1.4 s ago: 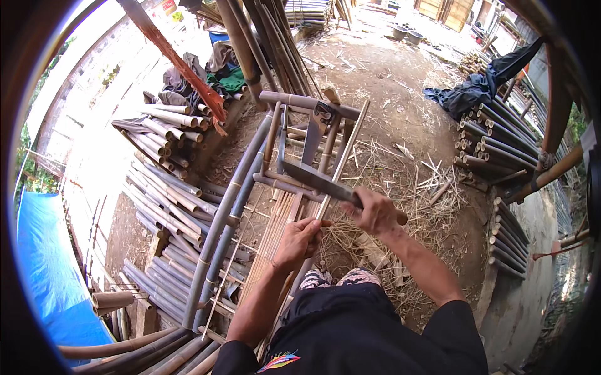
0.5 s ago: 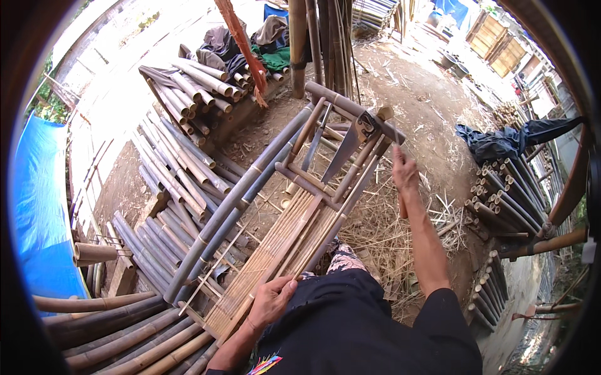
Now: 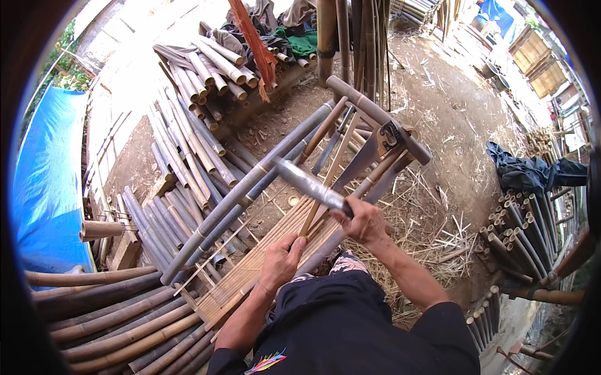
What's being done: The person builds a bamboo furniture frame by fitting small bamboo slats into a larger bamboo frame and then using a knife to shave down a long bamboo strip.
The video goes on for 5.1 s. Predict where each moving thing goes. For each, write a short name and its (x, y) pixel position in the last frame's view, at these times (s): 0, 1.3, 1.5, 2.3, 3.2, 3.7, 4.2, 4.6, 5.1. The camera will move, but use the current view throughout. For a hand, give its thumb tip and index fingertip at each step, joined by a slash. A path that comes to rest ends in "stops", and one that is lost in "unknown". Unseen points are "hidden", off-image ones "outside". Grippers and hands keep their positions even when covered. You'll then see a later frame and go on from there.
machete with wooden handle: (329, 198) (333, 170) (308, 186) (300, 195) (311, 198) (311, 199) (308, 198) (309, 208) (312, 202)
thin bamboo slat: (315, 208) (274, 253) (274, 257) (268, 263) (272, 264) (277, 266) (273, 271) (276, 263) (277, 252)
left hand: (303, 240)/(303, 243) (220, 271)/(224, 270) (218, 273)/(222, 274) (214, 279)/(218, 285) (234, 341)/(239, 343) (245, 269)/(246, 281) (243, 270)/(244, 276) outside (267, 236)/(259, 232)
right hand: (334, 211)/(350, 207) (321, 167)/(326, 169) (295, 187)/(304, 189) (291, 193)/(297, 197) (304, 195)/(309, 200) (304, 201)/(307, 205) (302, 195)/(305, 199) (301, 199)/(304, 202) (317, 216)/(313, 203)

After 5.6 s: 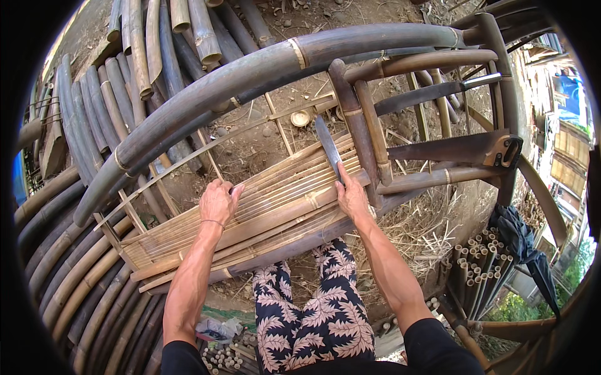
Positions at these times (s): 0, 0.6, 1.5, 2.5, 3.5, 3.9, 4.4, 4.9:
machete with wooden handle: (335, 161) (350, 156) (199, 224) (271, 245) outside (360, 369) outside (369, 363)
thin bamboo slat: (242, 187) (223, 195) (223, 195) (223, 195) hidden hidden hidden hidden
long bamboo strip: (214, 143) (214, 143) (214, 143) (219, 155) (192, 218) (275, 273) (335, 257) (314, 281)
left hand: (240, 188)/(230, 191) (251, 204)/(226, 181) (195, 204)/(195, 199) (162, 183)/(159, 177) unknown
right hand: (338, 185)/(341, 164) (355, 175)/(355, 155) (209, 240)/(195, 215) (276, 283)/(274, 255) outside outside/(352, 370) outside (358, 371)/(352, 369)

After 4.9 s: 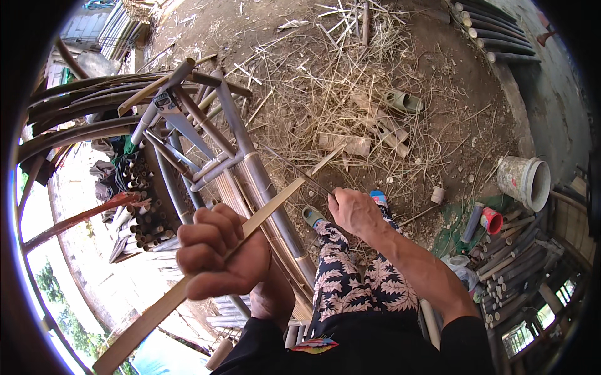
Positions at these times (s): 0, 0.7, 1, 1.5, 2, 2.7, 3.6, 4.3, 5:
machete with wooden handle: (315, 185) (349, 171) (348, 165) (349, 166) (356, 153) (164, 270) (135, 239) (142, 19) (129, 194)
long bamboo strip: (263, 215) (286, 176) (297, 172) (278, 185) (255, 299) (204, 299) (206, 302) (234, 267) (189, 278)
left hand: (186, 304)/(218, 261) (218, 224)/(242, 200) (214, 220)/(225, 218) (176, 236)/(200, 226) (213, 339)/(222, 335) (203, 316)/(212, 311) (211, 340)/(210, 331) (242, 346)/(243, 338) (184, 316)/(187, 290)
right hand: (329, 203)/(337, 206) (356, 182)/(360, 186) (350, 173)/(354, 178) (348, 168)/(348, 166) (340, 150)/(341, 157) (173, 293)/(187, 266) (146, 263)/(169, 244) (138, 44)/(196, 32) (151, 241)/(174, 203)

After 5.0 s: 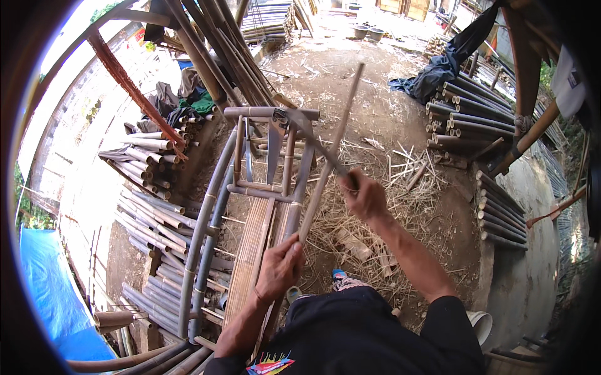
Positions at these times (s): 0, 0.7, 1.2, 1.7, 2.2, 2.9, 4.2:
machete with wooden handle: (336, 165) (357, 159) (404, 113) (311, 199) (336, 175) (394, 136) (383, 155)
long bamboo strip: (305, 230) (306, 242) (303, 231) (304, 209) (309, 239) (322, 250) (324, 249)
left hand: (300, 244)/(307, 234) (284, 288)/(292, 277) (274, 285)/(286, 276) (292, 223)/(303, 212) (284, 275)/(298, 260) (268, 315)/(286, 304) (301, 286)/(307, 273)
right hand: (334, 193)/(344, 191) (369, 164)/(375, 169) (406, 128)/(410, 143) (317, 211)/(336, 200) (340, 200)/(355, 195) (407, 139)/(414, 150) (378, 173)/(387, 175)

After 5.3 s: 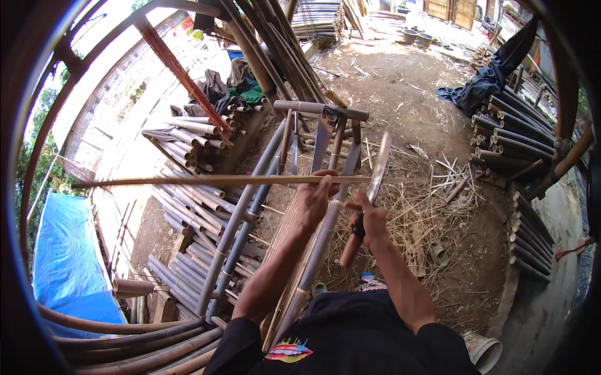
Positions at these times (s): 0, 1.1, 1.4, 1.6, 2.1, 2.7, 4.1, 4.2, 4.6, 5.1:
machete with wooden handle: (370, 197) (407, 174) (423, 162) (417, 179) (364, 212) (418, 172) (408, 169) (427, 155) (432, 154) (355, 224)
long bamboo strip: (282, 179) (372, 215) (374, 215) (379, 214) (370, 188) (380, 210) (376, 201) (381, 205) (381, 202) (368, 184)
left hand: (324, 177)/(332, 173) (344, 259)/(349, 260) (326, 283)/(332, 284) (324, 284)/(328, 285) (347, 230)/(355, 240) (324, 278)/(330, 286) (339, 259)/(341, 252) (329, 274)/(333, 266) (311, 281)/(317, 272) (344, 226)/(352, 220)
right hand: (360, 193)/(357, 201) (401, 185)/(415, 193) (419, 175)/(430, 182) (416, 191)/(428, 188) (364, 222)/(384, 219) (419, 181)/(429, 187) (408, 180)/(419, 189) (425, 166)/(435, 176) (434, 164)/(440, 169) (360, 233)/(377, 228)

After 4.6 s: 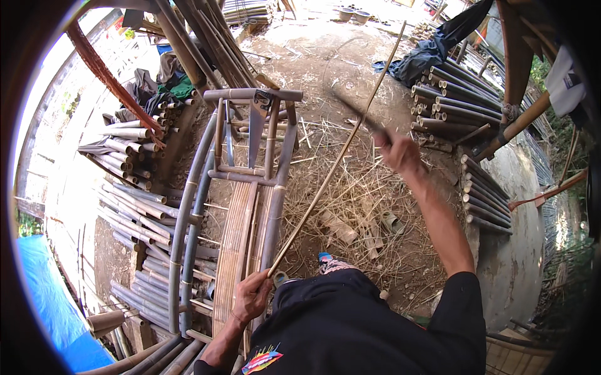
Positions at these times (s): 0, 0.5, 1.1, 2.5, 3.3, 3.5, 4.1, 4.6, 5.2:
machete with wooden handle: (374, 128) (300, 214) (383, 117) (414, 94) (332, 163) (325, 185) (392, 122) (399, 138) (335, 148)
long bamboo strip: (324, 186) (307, 169) (330, 181) (337, 193) (305, 197) (308, 200) (322, 220) (305, 222) (303, 215)
left hand: (268, 281)/(271, 271) (288, 219)/(295, 210) (269, 281)/(283, 274) (264, 300)/(274, 293) (296, 227)/(293, 220) (298, 236)/(295, 225) (274, 296)/(275, 286) (268, 281)/(280, 280) (303, 229)/(308, 223)
right hand: (377, 138)/(384, 143) (307, 224)/(324, 214) (386, 135)/(391, 140) (418, 104)/(420, 116) (330, 179)/(344, 187) (332, 187)/(346, 187) (395, 130)/(403, 138) (393, 134)/(392, 144) (333, 163)/(341, 171)

